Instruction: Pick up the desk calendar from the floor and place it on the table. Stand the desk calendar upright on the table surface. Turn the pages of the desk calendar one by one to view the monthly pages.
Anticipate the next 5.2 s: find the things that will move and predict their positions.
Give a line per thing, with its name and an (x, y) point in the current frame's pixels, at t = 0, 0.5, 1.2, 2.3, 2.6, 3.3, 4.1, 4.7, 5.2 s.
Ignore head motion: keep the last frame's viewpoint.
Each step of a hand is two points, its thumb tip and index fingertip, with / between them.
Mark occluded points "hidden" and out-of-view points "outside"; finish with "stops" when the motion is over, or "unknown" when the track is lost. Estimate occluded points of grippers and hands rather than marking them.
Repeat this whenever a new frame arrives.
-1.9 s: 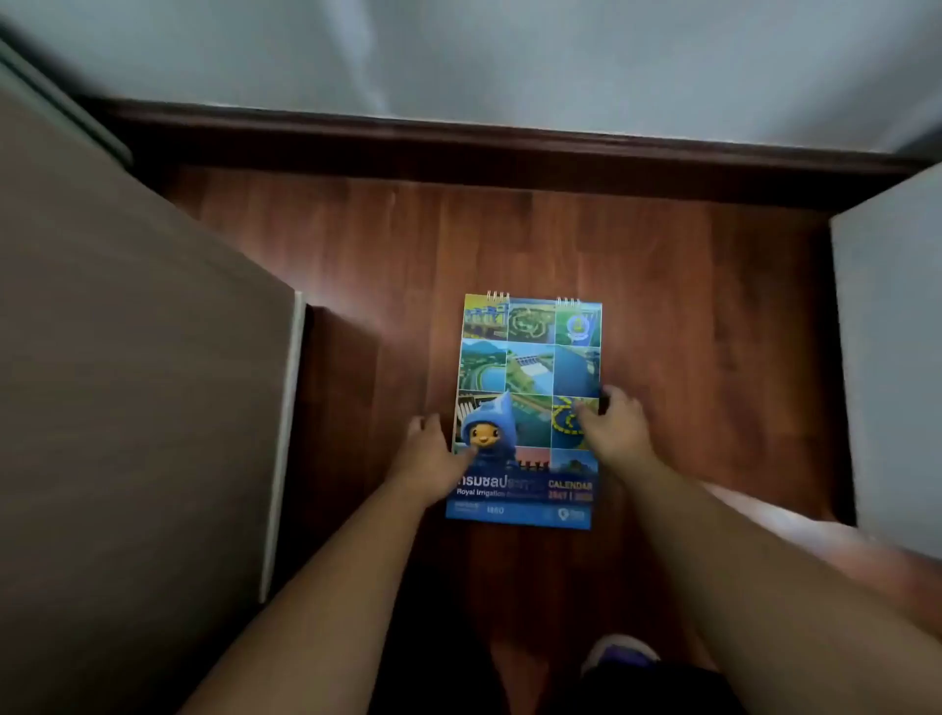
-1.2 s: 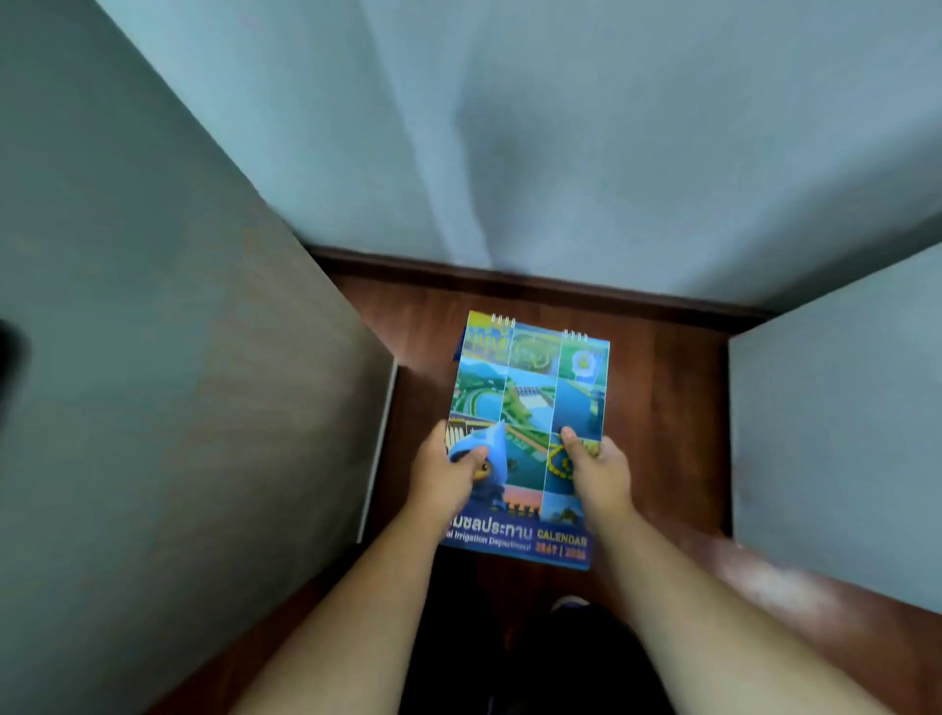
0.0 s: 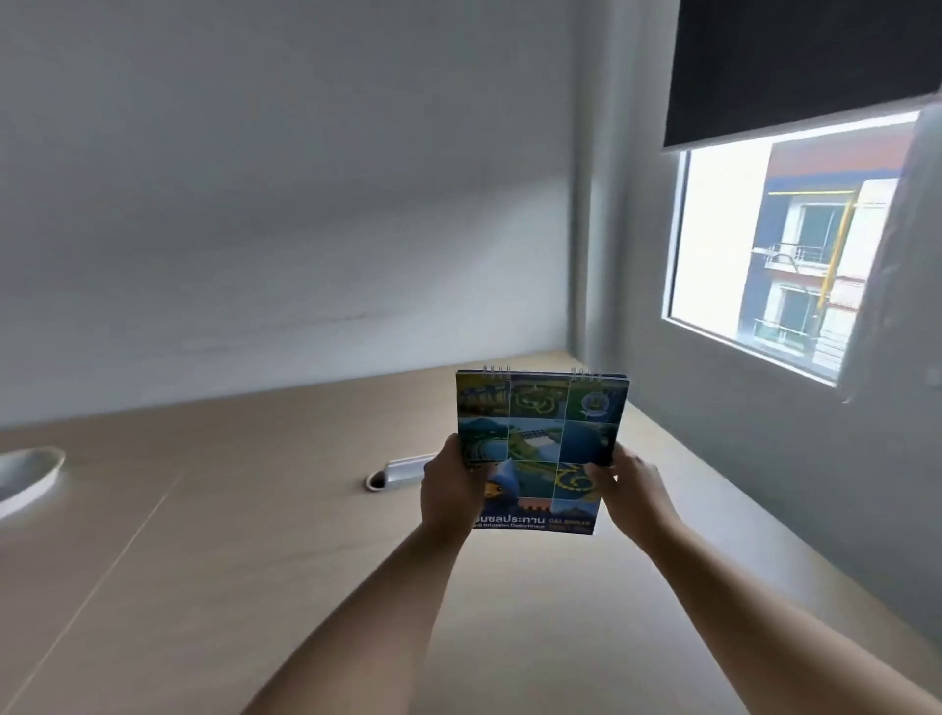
blue spiral-bound desk calendar: (537, 453) (412, 503) (425, 489) (447, 495) (457, 497) (430, 486) (429, 486) (423, 476) (429, 484)
left hand: (496, 461)/(481, 447) (364, 504)/(360, 500) (381, 413)/(372, 434) (438, 408)/(419, 411) (457, 399)/(423, 406) (390, 428)/(372, 444) (389, 470)/(372, 462) (368, 439)/(389, 447) (382, 455)/(380, 450)
right hand: (596, 465)/(593, 453) (463, 501)/(461, 504) (459, 506)/(464, 497) (488, 515)/(470, 480) (499, 526)/(515, 537) (477, 488)/(480, 493) (471, 496)/(480, 482) (480, 358)/(455, 363) (460, 478)/(469, 442)

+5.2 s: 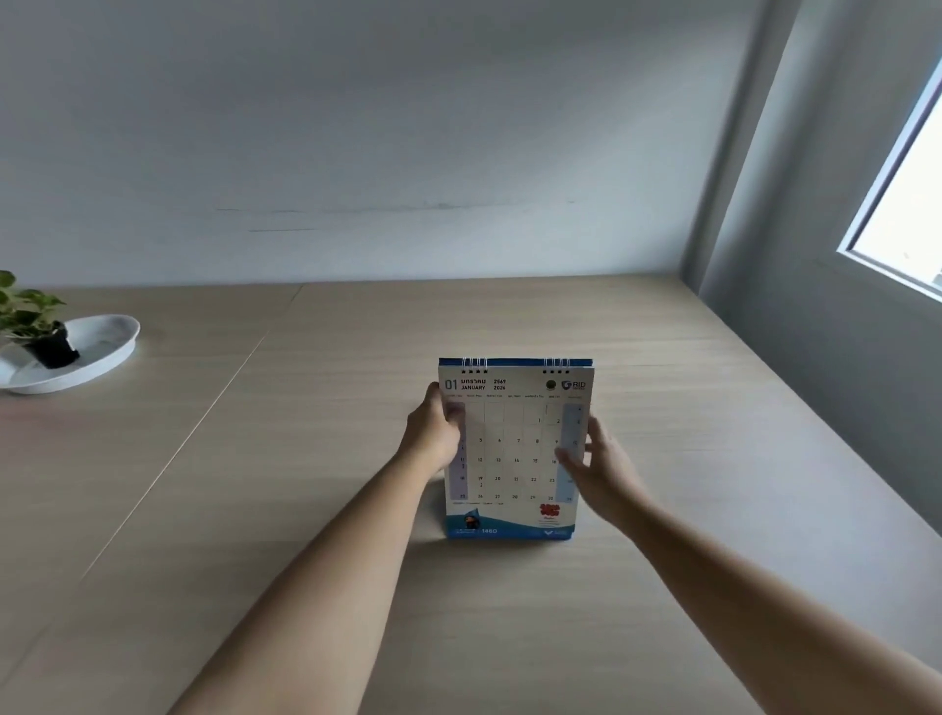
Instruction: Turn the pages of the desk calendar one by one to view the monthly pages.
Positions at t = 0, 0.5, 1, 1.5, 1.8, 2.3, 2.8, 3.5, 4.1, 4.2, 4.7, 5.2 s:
left hand: (458, 405)/(456, 396) (455, 409)/(450, 402) (442, 372)/(471, 393) (464, 408)/(461, 402) (457, 413)/(457, 408) (456, 386)/(473, 400) (458, 390)/(469, 397) (458, 397)/(467, 398) (431, 375)/(455, 384) (446, 378)/(462, 389) (461, 384)/(460, 384) (456, 386)/(453, 385)
right hand: (556, 452)/(572, 405) (562, 471)/(574, 447) (649, 332)/(607, 346) (579, 383)/(586, 364) (568, 482)/(588, 421) (574, 464)/(568, 479) (602, 289)/(578, 302) (573, 468)/(585, 421) (621, 397)/(588, 426) (665, 321)/(604, 355) (574, 353)/(577, 346) (560, 406)/(564, 393)

